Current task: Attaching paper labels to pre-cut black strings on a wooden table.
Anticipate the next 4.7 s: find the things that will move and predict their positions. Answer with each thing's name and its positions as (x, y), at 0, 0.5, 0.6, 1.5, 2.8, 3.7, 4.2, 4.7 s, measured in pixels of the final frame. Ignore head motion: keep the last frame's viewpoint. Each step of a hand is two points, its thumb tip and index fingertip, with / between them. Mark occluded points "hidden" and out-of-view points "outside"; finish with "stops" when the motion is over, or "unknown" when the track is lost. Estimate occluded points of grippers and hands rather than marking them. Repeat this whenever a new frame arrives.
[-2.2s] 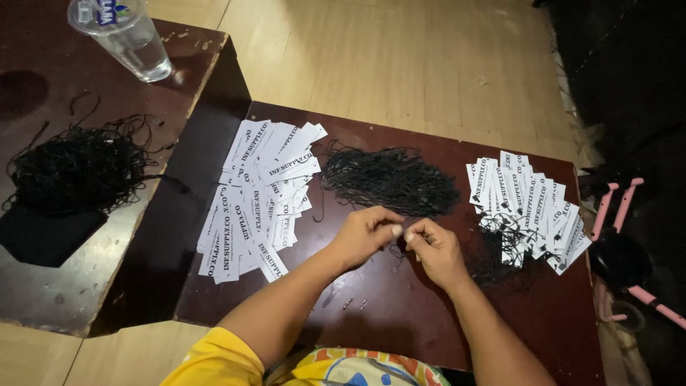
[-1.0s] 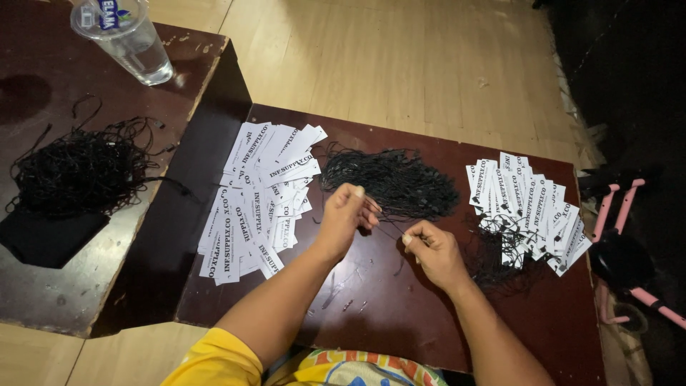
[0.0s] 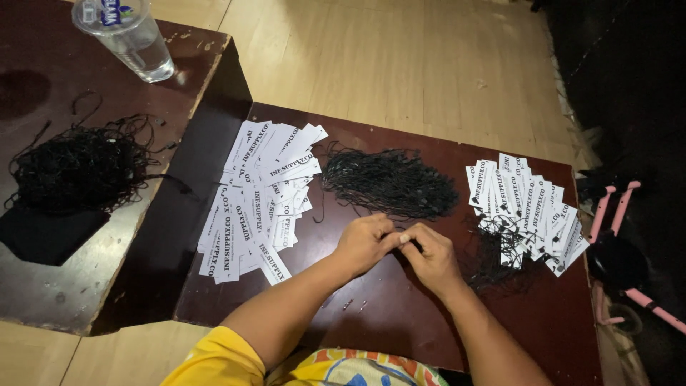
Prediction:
black string: (401, 242) (400, 243) (418, 240) (393, 251) (395, 250) (404, 244) stops
white printed paper label: hidden hidden hidden hidden (291, 158) (369, 195) (393, 230) (391, 230)
left hand: (403, 234)/(393, 243) (436, 306)/(433, 309) (423, 262)/(408, 268) (285, 224)/(278, 209) (275, 166)/(279, 168) (373, 202)/(371, 196) (390, 235)/(399, 221) (388, 232)/(395, 212)
right hand: (402, 240)/(399, 241) (404, 237)/(405, 242) (400, 240)/(402, 239) (404, 235)/(403, 240) (406, 236)/(406, 240) (406, 233)/(405, 234) (411, 229)/(413, 232) (409, 231)/(412, 236)

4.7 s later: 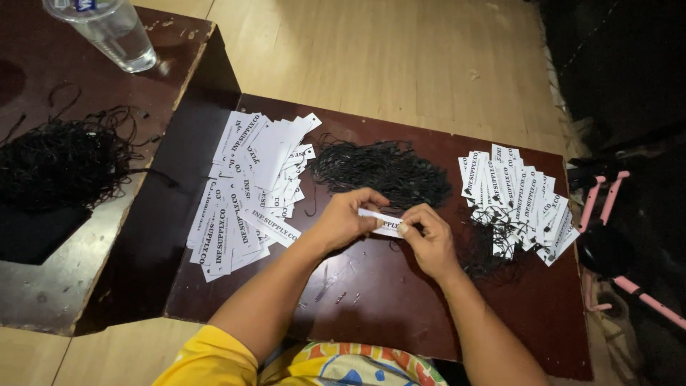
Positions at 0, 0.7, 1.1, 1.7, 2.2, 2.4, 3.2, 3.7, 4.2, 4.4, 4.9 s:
white printed paper label: (383, 223) (382, 216) (382, 231) (387, 238) (397, 251) (399, 251) (388, 253) (396, 209) (394, 206) (393, 206) (398, 204)
left hand: (380, 225)/(386, 205) (384, 205)/(388, 189) (391, 215)/(399, 204) (396, 226)/(404, 213) (395, 224)/(397, 223) (393, 224)/(395, 226) (389, 219)/(390, 225) (376, 205)/(377, 206) (384, 211)/(383, 207) (395, 231)/(391, 224) (388, 215)/(386, 218)
right hand: (400, 225)/(404, 229) (397, 232)/(398, 238) (411, 219)/(407, 224) (409, 220)/(407, 223) (406, 224)/(403, 228) (406, 224)/(400, 228) (401, 232)/(396, 217) (399, 227)/(401, 229) (403, 226)/(405, 228) stops

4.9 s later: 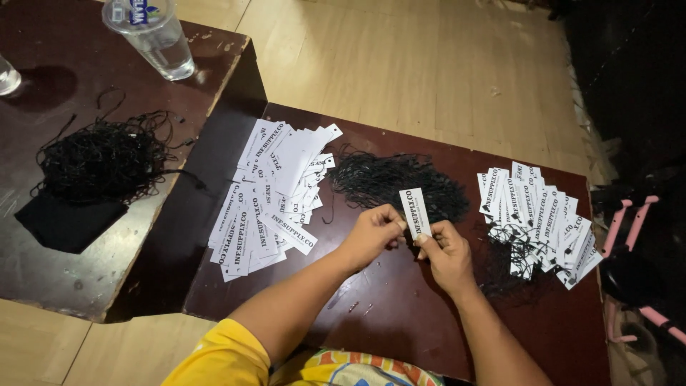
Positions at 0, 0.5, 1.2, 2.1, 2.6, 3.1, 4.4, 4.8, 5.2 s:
black string: (413, 238) (409, 235) (415, 238) (415, 233) (418, 229) (441, 234) (531, 266) hidden hidden
white printed paper label: (416, 216) (420, 216) (423, 212) (432, 206) (450, 200) (466, 195) (578, 236) (572, 231) hidden
left hand: (405, 227)/(403, 229) (398, 214)/(395, 217) (409, 235)/(408, 237) (396, 223)/(400, 225) (401, 227)/(400, 231) (419, 258)/(418, 253) (403, 225)/(407, 215) (402, 223)/(404, 213) (401, 220)/(403, 211)
right hand: (422, 236)/(422, 237) (425, 234)/(424, 237) (427, 232)/(426, 235) (432, 229)/(431, 232) (442, 224)/(440, 225) (455, 222)/(458, 221) (564, 253)/(564, 241) (535, 237)/(535, 228) (452, 233)/(448, 228)

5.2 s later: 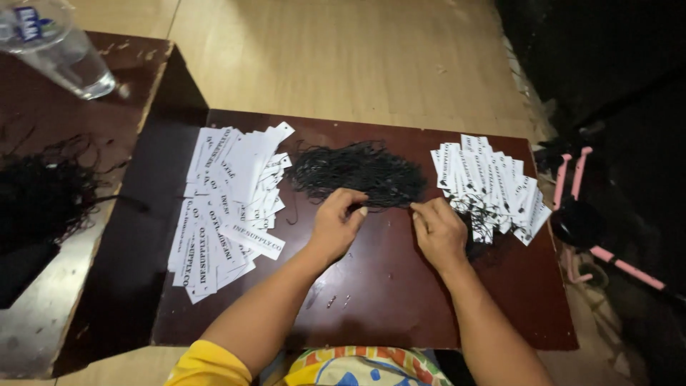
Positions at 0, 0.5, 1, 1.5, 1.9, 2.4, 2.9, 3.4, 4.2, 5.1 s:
black string: (388, 207) (391, 210) (396, 211) (386, 223) (382, 217) (381, 224) (381, 224) (380, 218) (380, 226) (377, 225)
left hand: (366, 209)/(367, 199) (368, 212)/(368, 203) (381, 222)/(381, 208) (386, 228)/(390, 212) (377, 217)/(375, 214) (379, 222)/(376, 220) (381, 222)/(377, 223) (377, 215)/(373, 215) (381, 223)/(369, 225) (377, 221)/(375, 221)
right hand: (417, 213)/(412, 208) (411, 216)/(414, 210) (412, 214)/(418, 216) (390, 226)/(388, 224) (390, 219)/(385, 220) (380, 230)/(375, 210) (380, 225)/(376, 212) (389, 216)/(382, 214) (383, 227)/(377, 221) (380, 230)/(377, 213)

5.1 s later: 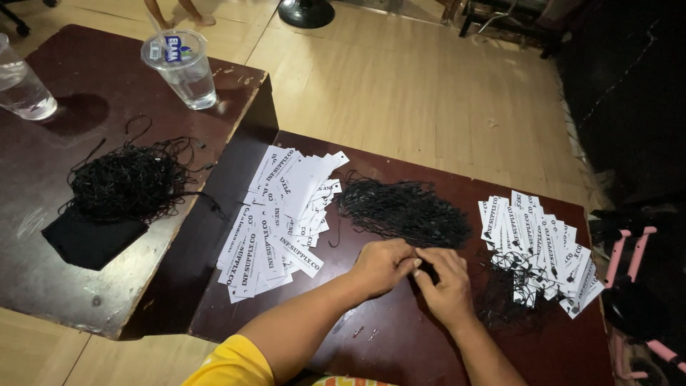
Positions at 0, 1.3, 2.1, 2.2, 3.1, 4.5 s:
left hand: (416, 259)/(414, 260) (415, 260)/(413, 260) (412, 248)/(407, 254) (411, 247)/(407, 252) (419, 260)/(407, 265) (391, 230)/(384, 231)
right hand: (418, 269)/(418, 252) (417, 270)/(418, 253) (431, 262)/(426, 262) (432, 261)/(427, 262) (417, 267)/(418, 265) (418, 266)/(415, 270)

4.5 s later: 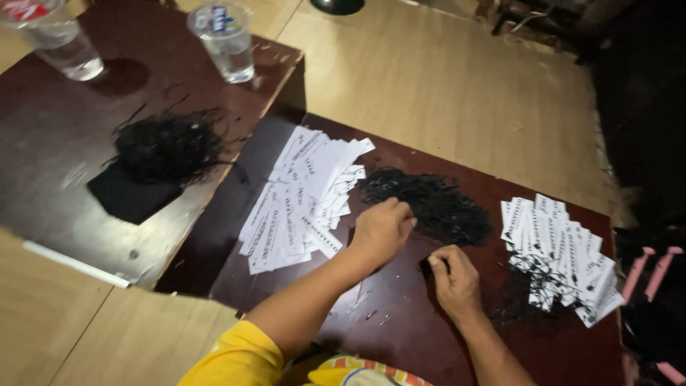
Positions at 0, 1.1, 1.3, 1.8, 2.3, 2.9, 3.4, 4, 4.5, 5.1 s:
black string: (426, 263) (354, 233) (357, 239) (359, 239) (404, 257) (409, 268) (414, 269) (414, 266) (413, 262) (409, 263)
white printed paper label: (320, 237) (320, 237) (322, 242) (329, 235) (409, 234) (401, 256) (402, 265) (399, 272) stops
left hand: (413, 220)/(406, 220) (314, 231)/(292, 216) (309, 226)/(295, 218) (319, 208)/(322, 193) (403, 211)/(404, 210) (418, 238)/(421, 234) (419, 243)/(425, 245) (418, 247)/(414, 252) (414, 248)/(415, 249) (411, 243)/(411, 247)
right hand: (437, 257)/(433, 261) (364, 239)/(363, 242) (365, 240)/(364, 244) (371, 234)/(366, 237) (407, 244)/(410, 248) (427, 250)/(426, 251) (428, 249)/(428, 252) (423, 252)/(422, 258) (422, 254)/(423, 254) (414, 257)/(419, 240)

